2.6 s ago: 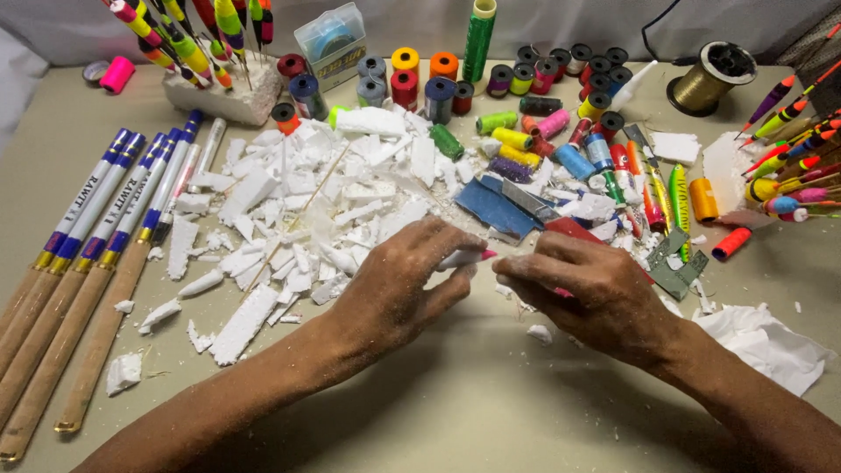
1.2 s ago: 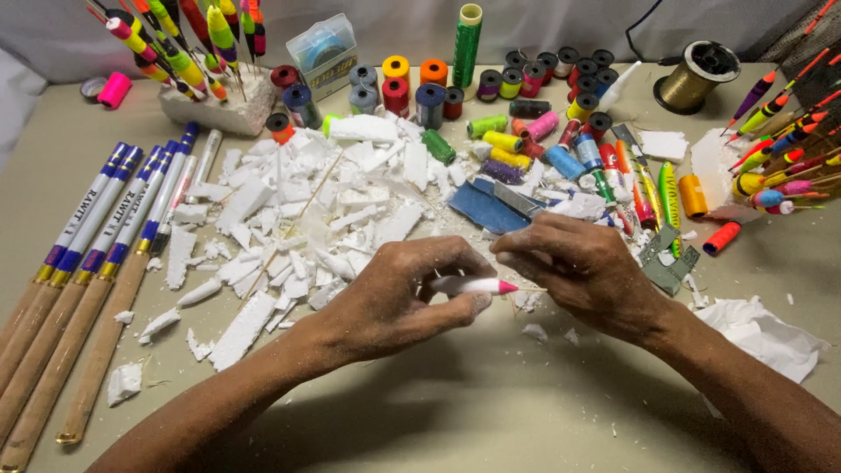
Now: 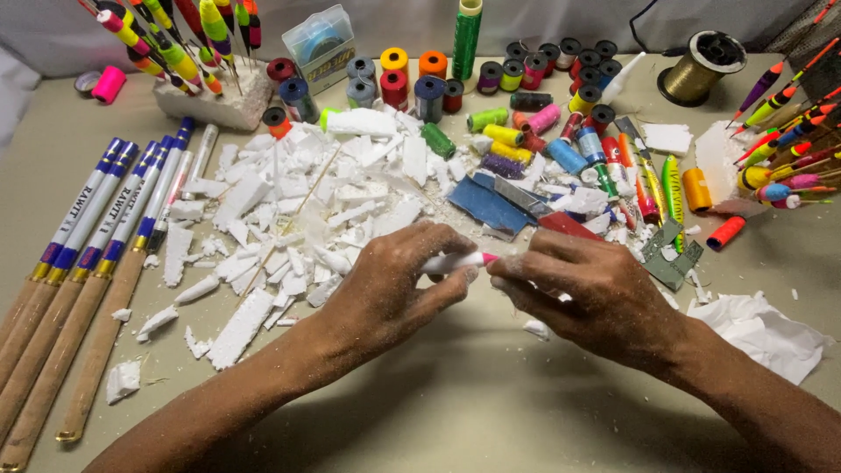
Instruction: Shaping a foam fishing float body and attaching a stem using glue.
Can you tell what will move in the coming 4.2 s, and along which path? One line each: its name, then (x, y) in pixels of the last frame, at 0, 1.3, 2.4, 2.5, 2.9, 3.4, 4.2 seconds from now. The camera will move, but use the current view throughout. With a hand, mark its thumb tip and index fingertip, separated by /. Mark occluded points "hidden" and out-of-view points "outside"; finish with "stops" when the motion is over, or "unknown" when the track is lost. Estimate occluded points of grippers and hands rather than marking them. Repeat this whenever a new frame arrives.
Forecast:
white foam float with pink tip: (457, 263) (464, 261) (459, 262) (463, 270) (474, 273) (466, 255) (466, 259)
pink thread spool: hidden hidden (557, 292) (565, 278) hidden hidden (620, 337)
left hand: (467, 272)/(469, 255) (476, 268)/(472, 259) (468, 274)/(466, 257) (479, 285)/(477, 270) (487, 283)/(488, 269) (475, 266)/(473, 243) (481, 266)/(478, 253)
right hand: (505, 285)/(492, 275) (494, 296)/(482, 277) (499, 291)/(491, 279) (507, 275)/(497, 259) (503, 275)/(491, 251) (507, 297)/(493, 281) (508, 270)/(494, 249)

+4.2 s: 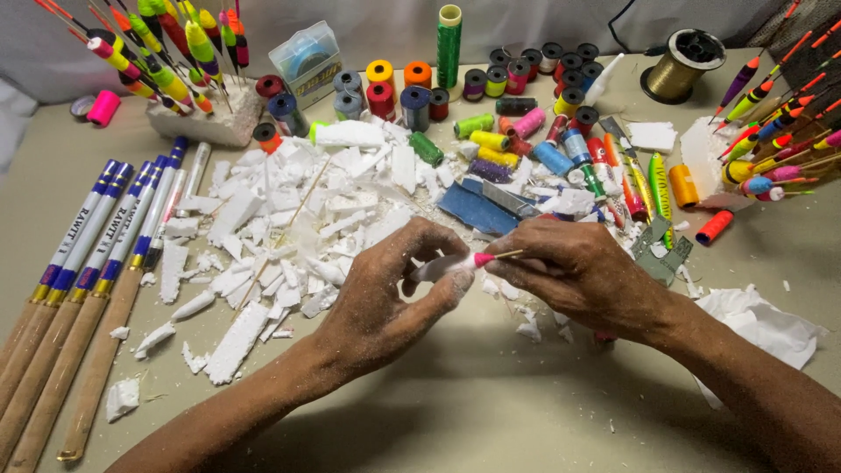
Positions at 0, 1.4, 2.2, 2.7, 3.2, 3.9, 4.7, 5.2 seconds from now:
white foam float with pink tip: (451, 265) (456, 271) (447, 247) (438, 249) (438, 247) (434, 245) (447, 252) (436, 241)
left hand: (465, 272)/(462, 259) (465, 282)/(474, 264) (458, 262)/(469, 237) (447, 245)/(460, 226) (445, 245)/(454, 224) (456, 254)/(458, 220) (452, 255)/(470, 234) (438, 236)/(454, 232)
right hand: (495, 275)/(480, 254) (504, 271)/(490, 253) (497, 245)/(489, 234) (498, 236)/(488, 226) (502, 230)/(491, 220) (503, 234)/(492, 225) (512, 219)/(503, 213) (597, 66)/(603, 70)

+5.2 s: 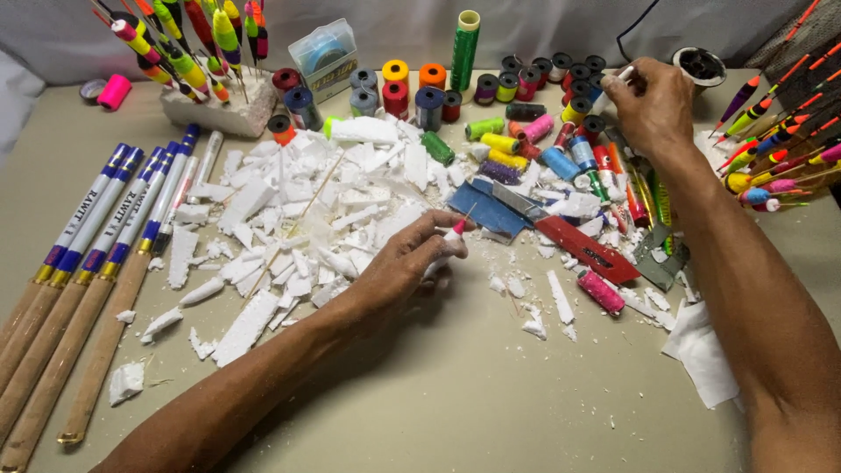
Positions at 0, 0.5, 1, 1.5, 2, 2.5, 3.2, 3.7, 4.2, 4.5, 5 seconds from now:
white foam float with pink tip: (449, 239) (436, 237) (443, 245) (445, 251) (443, 251) (442, 252) (444, 257) (451, 253) (455, 262) stops
small white glue bottle: (606, 95) (518, 221) (477, 250) (481, 252) (479, 252) (477, 250) (521, 217) (519, 216) (536, 208) (526, 228) (527, 237)
slim white glue bottle cap: (624, 75) (544, 192) (513, 228) (512, 222) (513, 221) (568, 196) hidden hidden hidden hidden hidden
left hand: (453, 234)/(467, 231) (455, 232)/(457, 240) (469, 245)/(468, 249) (471, 249)/(469, 257) (469, 250)/(466, 257) (472, 247)/(468, 250) (470, 252)/(464, 254) (458, 249)/(468, 257) (466, 265)/(470, 252) stops
right hand: (606, 79)/(611, 83) (534, 208)/(527, 202) (500, 237)/(497, 231) (503, 228)/(495, 239) (515, 217)/(506, 229) (551, 185)/(552, 178) (519, 220)/(508, 211) (544, 203)/(504, 204) (535, 221)/(512, 202) (525, 241)/(511, 224) (523, 244)/(514, 234)

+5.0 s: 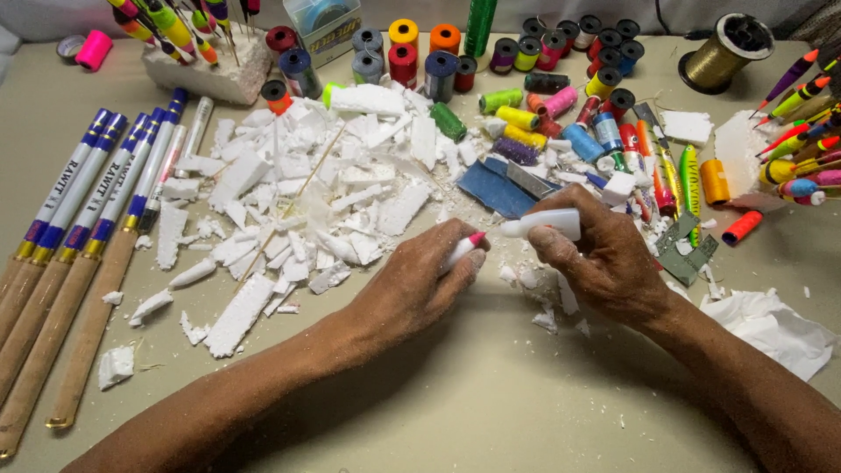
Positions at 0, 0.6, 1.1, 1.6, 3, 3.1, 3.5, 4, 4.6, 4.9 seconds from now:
small white glue bottle: (547, 225) (542, 233) (538, 239) (525, 244) (516, 255) (515, 254) (528, 243) (518, 245) stops
right hand: (539, 230)/(528, 218) (537, 236)/(526, 219) (530, 243)/(519, 221) (518, 255)/(512, 233) (516, 266)/(512, 250) (515, 266)/(507, 248) (524, 253)/(517, 230) (539, 263)/(530, 237) (542, 255)/(535, 237) (538, 256)/(531, 238)

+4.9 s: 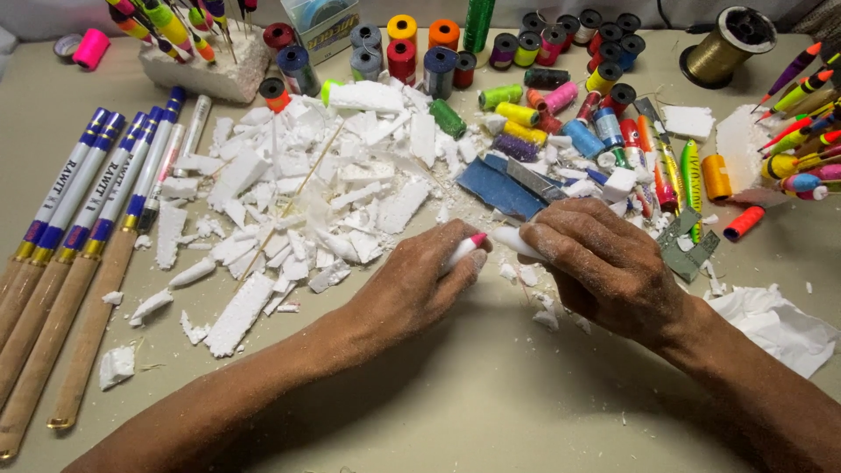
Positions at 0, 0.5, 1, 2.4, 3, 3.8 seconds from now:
white foam float with pink tip: (463, 248) (462, 245) (462, 246) (453, 242) (440, 234) (444, 238)
small white glue bottle: (516, 242) (528, 229) (511, 240) (562, 181) (493, 228) (485, 240)
left hand: (479, 259)/(477, 254) (477, 254)/(475, 252) (478, 254)/(475, 253) (487, 253)/(491, 241) (488, 248)/(478, 239) (481, 251)/(457, 255)
right hand: (538, 253)/(531, 236) (538, 251)/(534, 225) (540, 262)/(522, 243) (561, 207)/(564, 175) (530, 225)/(513, 200) (550, 148)/(540, 125)

